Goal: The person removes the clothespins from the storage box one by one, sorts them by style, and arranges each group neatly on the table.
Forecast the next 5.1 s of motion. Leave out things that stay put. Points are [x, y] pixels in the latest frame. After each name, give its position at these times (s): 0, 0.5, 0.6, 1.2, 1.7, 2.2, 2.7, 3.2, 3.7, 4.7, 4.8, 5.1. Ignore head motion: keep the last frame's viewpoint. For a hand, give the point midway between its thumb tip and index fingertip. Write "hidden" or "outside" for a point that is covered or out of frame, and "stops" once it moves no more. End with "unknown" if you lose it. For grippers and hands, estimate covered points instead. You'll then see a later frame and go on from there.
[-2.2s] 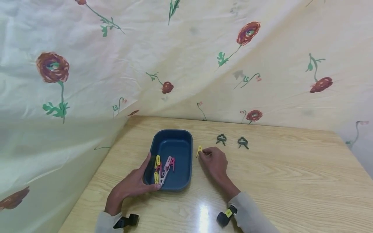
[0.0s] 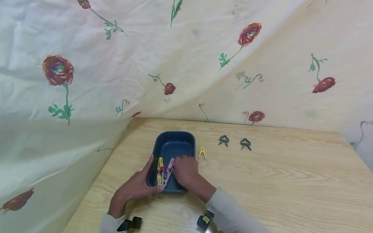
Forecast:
red clothespin: hidden hidden hidden [170, 155] [170, 154] [172, 149] [182, 144] [197, 140] [217, 149] [216, 152] stops
right hand: [182, 169] [182, 166] [183, 165] [179, 162] [177, 158] [181, 154] [192, 150] [207, 148] [226, 154] [227, 160] stops

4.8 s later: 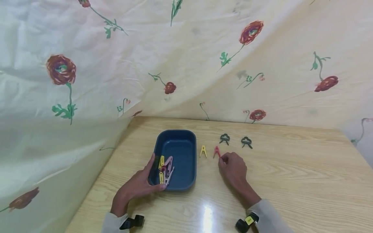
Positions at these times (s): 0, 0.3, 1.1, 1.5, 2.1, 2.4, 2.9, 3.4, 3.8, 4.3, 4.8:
right hand: [227, 159] [227, 159] [215, 155] [193, 156] [174, 163] [170, 165] [170, 165] [168, 164] [169, 163] [170, 158] [172, 151]

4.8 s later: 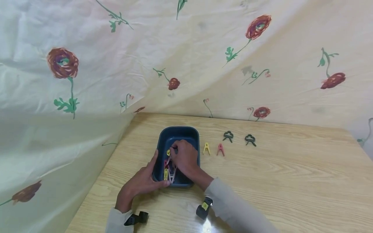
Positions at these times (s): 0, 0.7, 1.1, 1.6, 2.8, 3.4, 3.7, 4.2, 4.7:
yellow clothespin: [169, 153] [178, 145] [188, 143] [206, 140] [233, 148] stops
right hand: [176, 148] [188, 142] [199, 140] [218, 139] [246, 150] [244, 154] [244, 153] [237, 148] [217, 148]

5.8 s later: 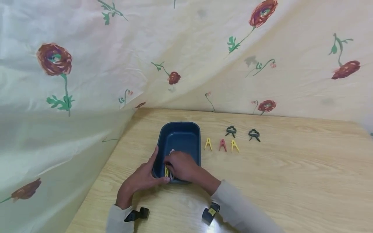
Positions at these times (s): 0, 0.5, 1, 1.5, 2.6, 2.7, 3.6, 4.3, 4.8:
yellow clothespin: [167, 171] [167, 169] [167, 165] [169, 150] [223, 140] [229, 142] [249, 147] [246, 146] [246, 145]
right hand: [171, 165] [178, 168] [177, 162] [179, 150] [234, 144] [240, 145] [257, 152] [249, 150] [246, 150]

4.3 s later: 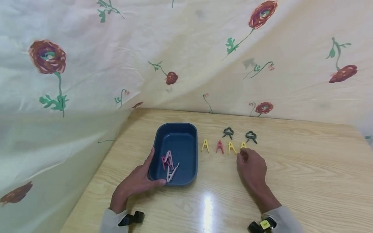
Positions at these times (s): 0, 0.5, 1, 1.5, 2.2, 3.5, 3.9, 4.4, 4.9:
red clothespin: [164, 162] [164, 162] [164, 162] [164, 162] [163, 162] [164, 157] [167, 150] [176, 145] [191, 141]
right hand: [246, 152] [243, 152] [220, 151] [179, 158] [174, 166] [174, 159] [178, 151] [189, 147] [203, 144]

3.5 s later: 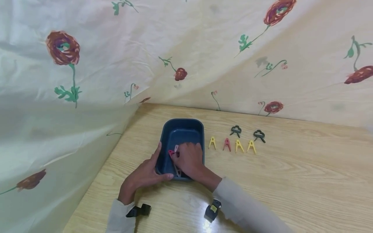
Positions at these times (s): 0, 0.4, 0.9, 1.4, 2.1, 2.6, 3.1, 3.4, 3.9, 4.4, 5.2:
red clothespin: [173, 154] [176, 147] [185, 142] [200, 139] [231, 142] [259, 145] [269, 151] stops
right hand: [183, 156] [186, 148] [197, 145] [212, 143] [244, 147] [272, 149] [281, 157] [281, 157] [280, 157] [271, 151] [213, 142]

